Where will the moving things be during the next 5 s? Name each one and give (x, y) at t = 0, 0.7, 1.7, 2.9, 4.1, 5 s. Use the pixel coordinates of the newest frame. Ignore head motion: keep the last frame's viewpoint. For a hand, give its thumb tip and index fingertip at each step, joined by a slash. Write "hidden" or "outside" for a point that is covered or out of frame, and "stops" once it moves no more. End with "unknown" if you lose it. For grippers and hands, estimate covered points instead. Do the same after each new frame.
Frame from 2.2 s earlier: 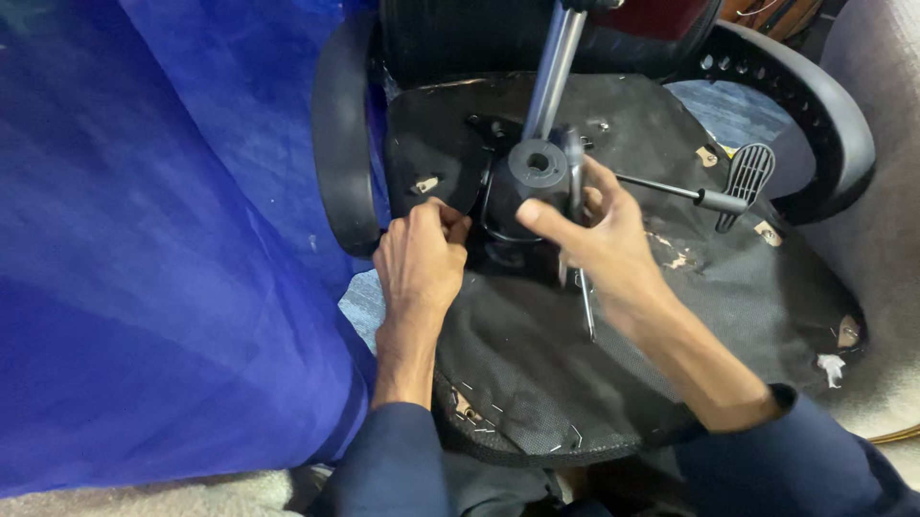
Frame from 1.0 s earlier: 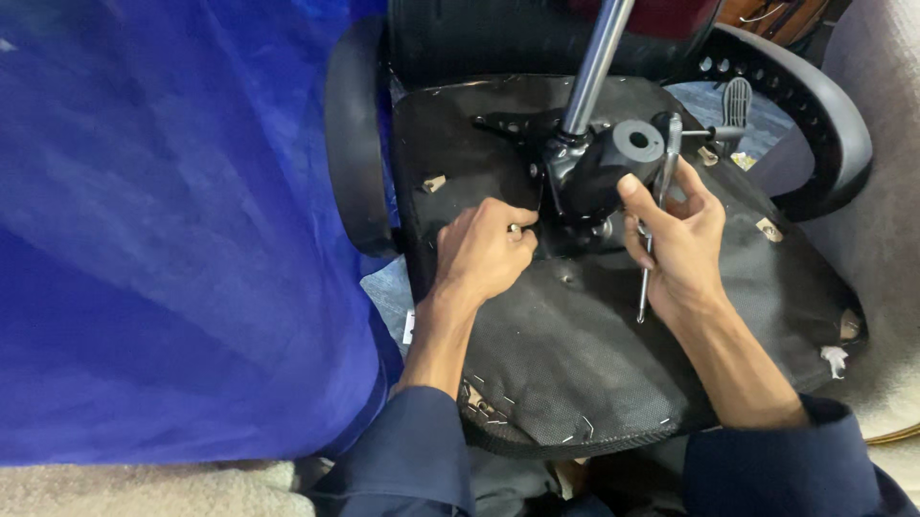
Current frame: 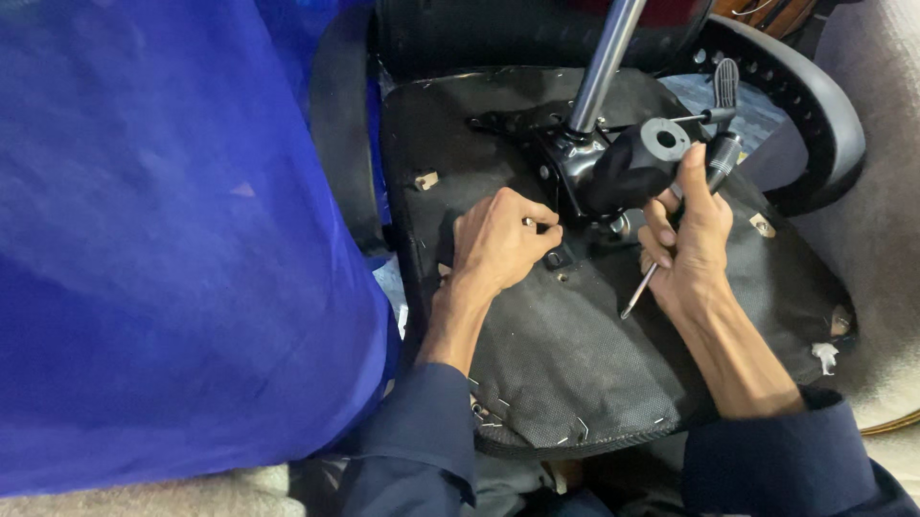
black-handled screwdriver: (686, 213) (690, 218) (699, 209) (677, 209) (661, 207) (650, 201)
left hand: (561, 231)/(555, 215) (566, 248)/(559, 227) (543, 209)/(538, 204) (592, 216)/(590, 182) (604, 207)/(597, 194) (613, 226)/(617, 179)
right hand: (700, 148)/(684, 198) (727, 141)/(687, 180) (759, 173)/(721, 166) (647, 193)/(673, 187) (632, 214)/(688, 173) (631, 216)/(683, 168)

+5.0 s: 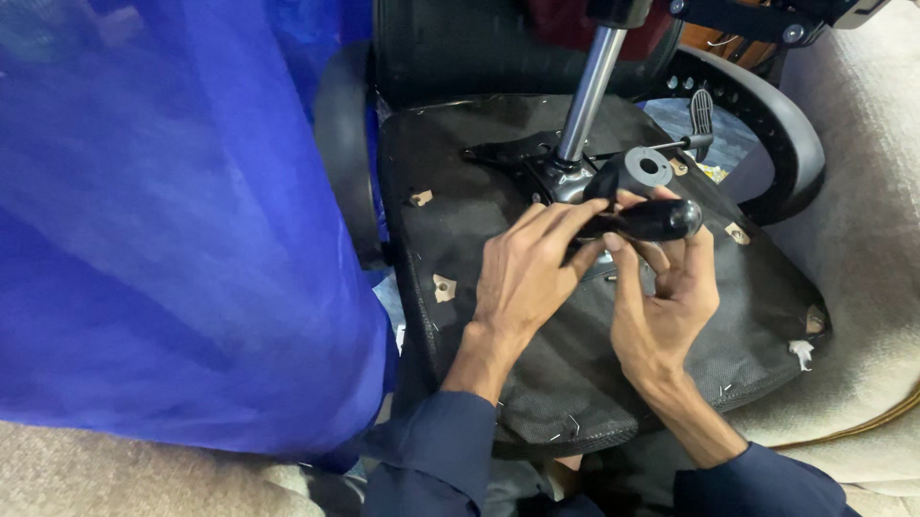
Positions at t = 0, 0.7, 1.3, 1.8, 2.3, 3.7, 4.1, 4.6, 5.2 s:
black-handled screwdriver: (630, 223) (616, 235) (621, 210) (622, 210) (630, 215) (618, 231) (614, 228) (609, 243) (617, 246)
left hand: (597, 246)/(598, 203) (603, 243)/(592, 214) (591, 237)/(591, 198) (597, 241)/(601, 193) (597, 241)/(593, 203) (593, 247)/(576, 217) (589, 252)/(573, 216) (589, 254)/(572, 214) (598, 258)/(578, 223)
right hand: (613, 237)/(657, 192) (596, 243)/(627, 200) (599, 222)/(632, 172) (607, 232)/(642, 184) (604, 232)/(640, 182) (591, 236)/(617, 201) (588, 247)/(618, 197) (580, 255)/(608, 210) (583, 253)/(619, 206)

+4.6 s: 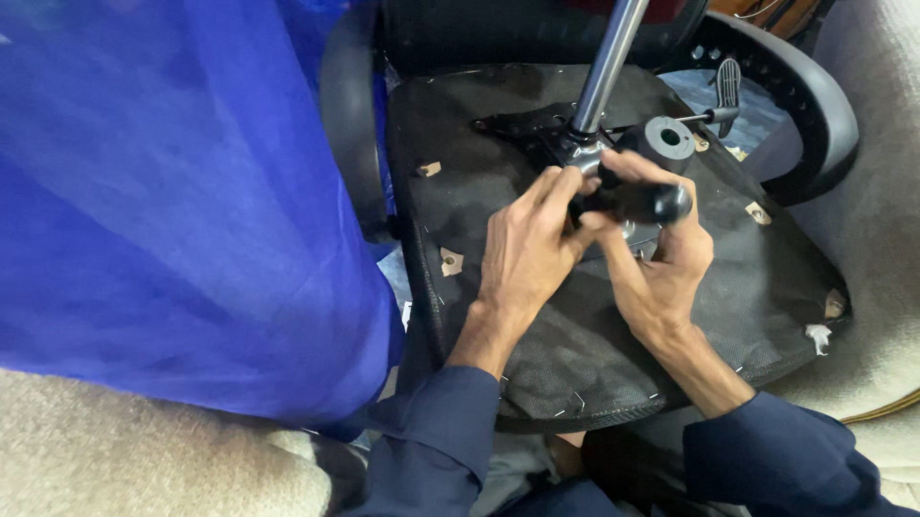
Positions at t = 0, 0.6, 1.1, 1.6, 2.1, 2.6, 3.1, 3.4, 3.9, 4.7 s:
black-handled screwdriver: (627, 203) (634, 207) (631, 200) (631, 198) (635, 188) (628, 193) (641, 188) (622, 192) stops
right hand: (595, 215)/(628, 166) (598, 214)/(640, 164) (603, 212)/(638, 161) (599, 218)/(638, 167) (602, 209)/(651, 148) (599, 212)/(637, 157) (611, 209)/(647, 155) (608, 205)/(629, 170) (599, 202)/(622, 166) (604, 205)/(625, 163)

